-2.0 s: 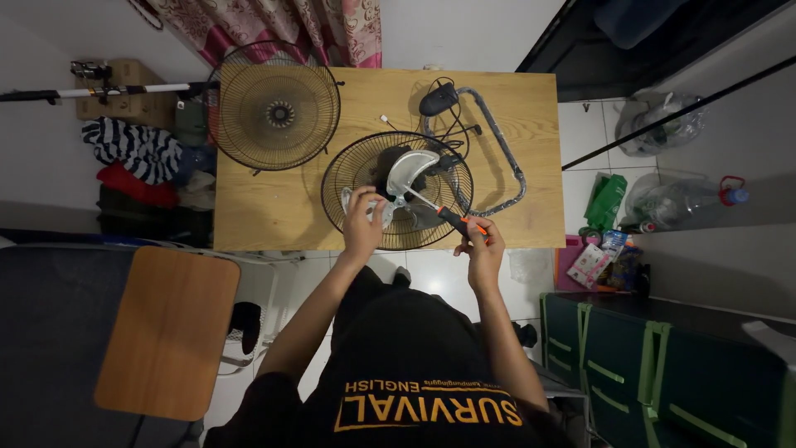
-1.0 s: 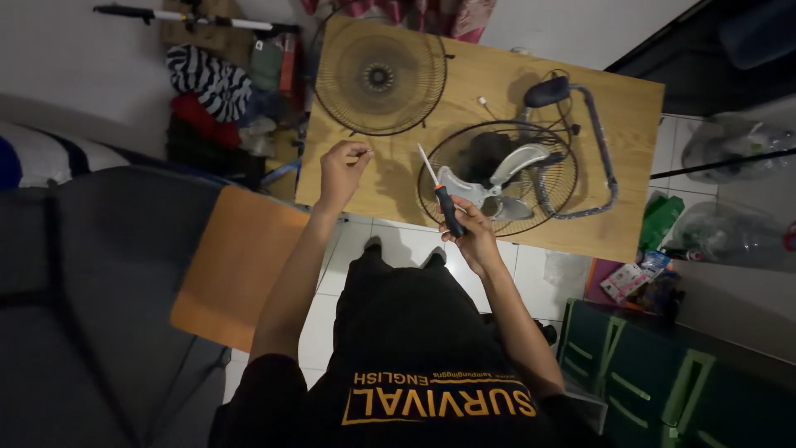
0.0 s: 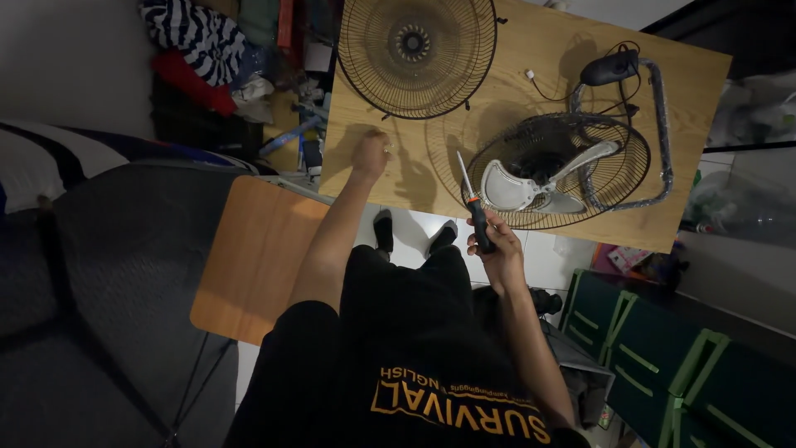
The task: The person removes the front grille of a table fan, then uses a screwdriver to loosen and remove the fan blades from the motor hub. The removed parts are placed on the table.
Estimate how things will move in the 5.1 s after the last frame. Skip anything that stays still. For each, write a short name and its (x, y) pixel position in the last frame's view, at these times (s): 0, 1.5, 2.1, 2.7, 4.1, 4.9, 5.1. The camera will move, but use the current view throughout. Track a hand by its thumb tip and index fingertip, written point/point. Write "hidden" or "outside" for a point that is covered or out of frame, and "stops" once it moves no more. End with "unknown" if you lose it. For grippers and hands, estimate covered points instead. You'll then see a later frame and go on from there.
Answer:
black and orange screwdriver: (475, 205) (585, 223) (609, 206) (608, 205) (610, 206) (619, 209) (604, 203)
white curved fan blade: (587, 157) (587, 157) (590, 134) (598, 139) (595, 147) stops
fan rotor hub with two blades: (544, 192) (544, 192) (550, 168) (553, 168) (546, 171) stops
small silver screw: (387, 151) hidden hidden (432, 151) stops
left hand: (388, 153)/(386, 145) (542, 155)/(542, 132) (580, 164)/(577, 136) (583, 165)/(582, 144) (576, 168)/(572, 157) stops
right hand: (490, 228)/(481, 210) (586, 240)/(590, 230) (612, 220)/(612, 212) (610, 219)/(612, 210) (610, 222)/(616, 205) (639, 210)/(623, 218) (605, 218)/(611, 203)

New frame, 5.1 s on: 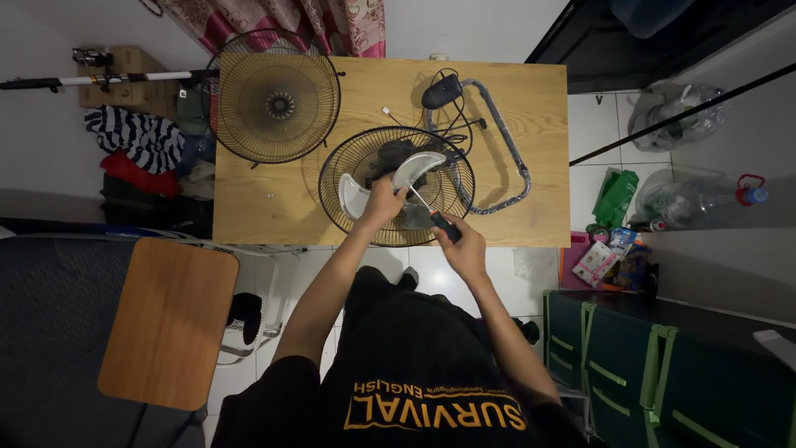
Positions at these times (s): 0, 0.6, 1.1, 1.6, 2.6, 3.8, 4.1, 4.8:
black and orange screwdriver: (435, 217) (438, 217) (439, 211) (438, 207) (437, 208) (441, 203) stops
white curved fan blade: (418, 165) (416, 164) (414, 163) (411, 161) (407, 160) stops
left hand: (407, 188)/(405, 177) (406, 188)/(405, 178) (406, 187)/(402, 177) (405, 186)/(400, 174) (404, 185)/(396, 169) (404, 187)/(380, 157) (402, 187)/(394, 168) (408, 188)/(407, 180)
right hand: (437, 230)/(445, 215) (465, 223)/(450, 222) (453, 221)/(454, 210) (462, 218)/(459, 208) (457, 219)/(462, 210) (453, 215)/(471, 194) (453, 214)/(462, 198) (447, 212)/(464, 196)

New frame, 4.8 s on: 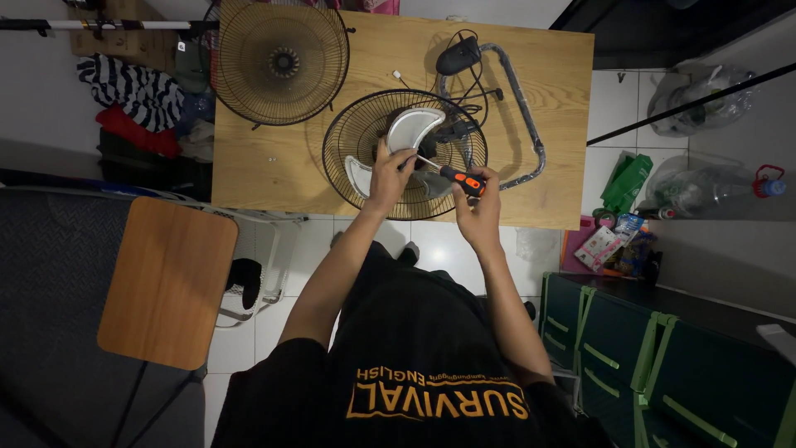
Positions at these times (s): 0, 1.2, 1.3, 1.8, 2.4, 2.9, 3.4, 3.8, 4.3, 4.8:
black and orange screwdriver: (448, 172) (446, 170) (446, 169) (447, 170) (445, 170) (445, 171) (447, 173) (455, 176) (481, 190) (437, 200)
white curved fan blade: (413, 126) (412, 125) (412, 125) (412, 126) (411, 126) (413, 128) (415, 127) (415, 128) (400, 139) (358, 167)
left hand: (415, 159)/(415, 150) (414, 159)/(413, 149) (413, 159)/(412, 149) (413, 159)/(413, 148) (414, 159)/(411, 151) (414, 159)/(413, 150) (411, 158)/(412, 152) (405, 156)/(407, 151) (391, 155)/(388, 151) (362, 174)/(358, 171)
right hand: (456, 186)/(474, 169) (457, 183)/(471, 168) (465, 183)/(474, 169) (458, 178)/(476, 165) (458, 185)/(474, 165) (456, 190)/(465, 173) (458, 192)/(469, 177) (471, 192)/(482, 179) (520, 180)/(508, 186) (414, 163)/(417, 165)

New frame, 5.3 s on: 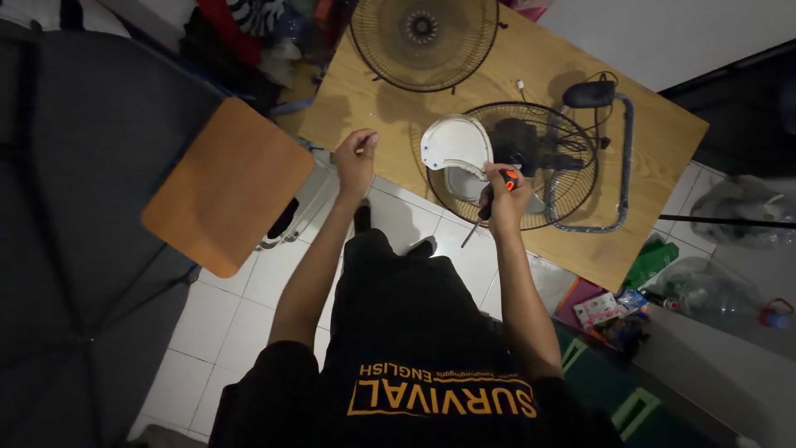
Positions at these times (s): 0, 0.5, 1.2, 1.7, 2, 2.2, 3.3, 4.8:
black and orange screwdriver: (488, 208) (435, 195) (405, 192) (386, 173) (387, 178) (390, 181) (451, 198) (541, 228)
white curved fan blade: (456, 143) (425, 138) (392, 137) (338, 109) (339, 97) (344, 93) (351, 86) (351, 86)
fan rotor hub with two blades: (489, 187) (489, 187) (489, 187) (489, 187) (489, 187) (489, 187) (489, 187) (510, 171)
left hand: (376, 136)/(373, 132) (357, 117)/(358, 115) (341, 119)/(347, 120) (310, 123)/(315, 125) (320, 113)/(322, 114) (328, 105)/(330, 108) (404, 191)/(409, 195) (498, 167)/(498, 159)
right hand: (489, 166)/(488, 172) (445, 161)/(445, 166) (408, 162)/(410, 165) (380, 137)/(385, 136) (383, 146)/(387, 144) (386, 152)/(389, 148) (483, 195)/(484, 191) (541, 240)/(534, 235)

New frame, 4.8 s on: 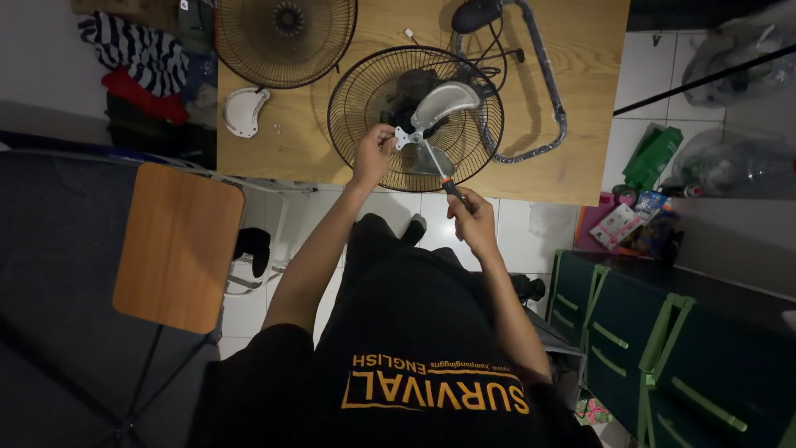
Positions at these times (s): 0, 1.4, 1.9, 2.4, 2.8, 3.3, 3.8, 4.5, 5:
black and orange screwdriver: (449, 185) (442, 166) (439, 167) (440, 164) (444, 167) stops
left hand: (396, 139)/(392, 131) (408, 146)/(403, 127) (409, 146)/(404, 128) (412, 143)/(405, 126) (415, 136)/(410, 129) (420, 134)/(420, 126) (414, 130)/(416, 127) (408, 139)/(412, 137) (404, 142)/(408, 137)
right hand: (452, 198)/(447, 195) (445, 177)/(442, 172) (445, 178)/(442, 172) (448, 176)/(442, 174) (455, 174)/(447, 176) (459, 177)/(443, 177) (447, 178)/(441, 188) (441, 191)/(450, 178) (439, 190)/(456, 170)

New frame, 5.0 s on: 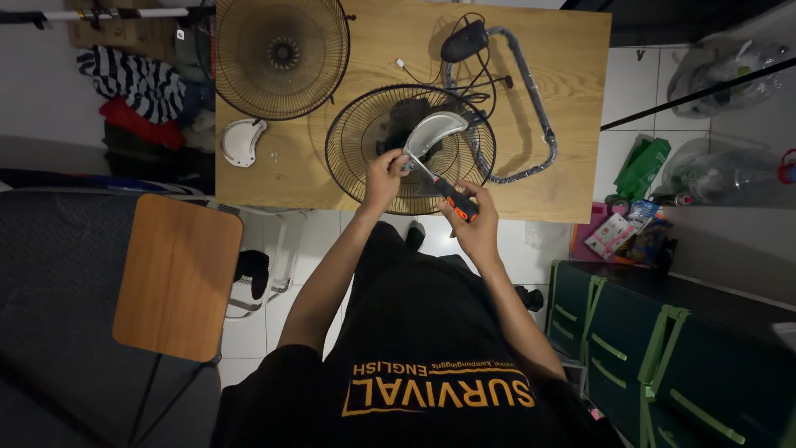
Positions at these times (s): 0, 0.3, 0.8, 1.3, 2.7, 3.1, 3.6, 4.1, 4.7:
right hand: (443, 204)/(458, 183) (442, 202)/(455, 184) (480, 195)/(459, 193) (449, 206)/(450, 192) (461, 206)/(470, 190) (458, 205)/(472, 190) (463, 204)/(471, 191) (464, 203)/(467, 193) (461, 209)/(462, 201)

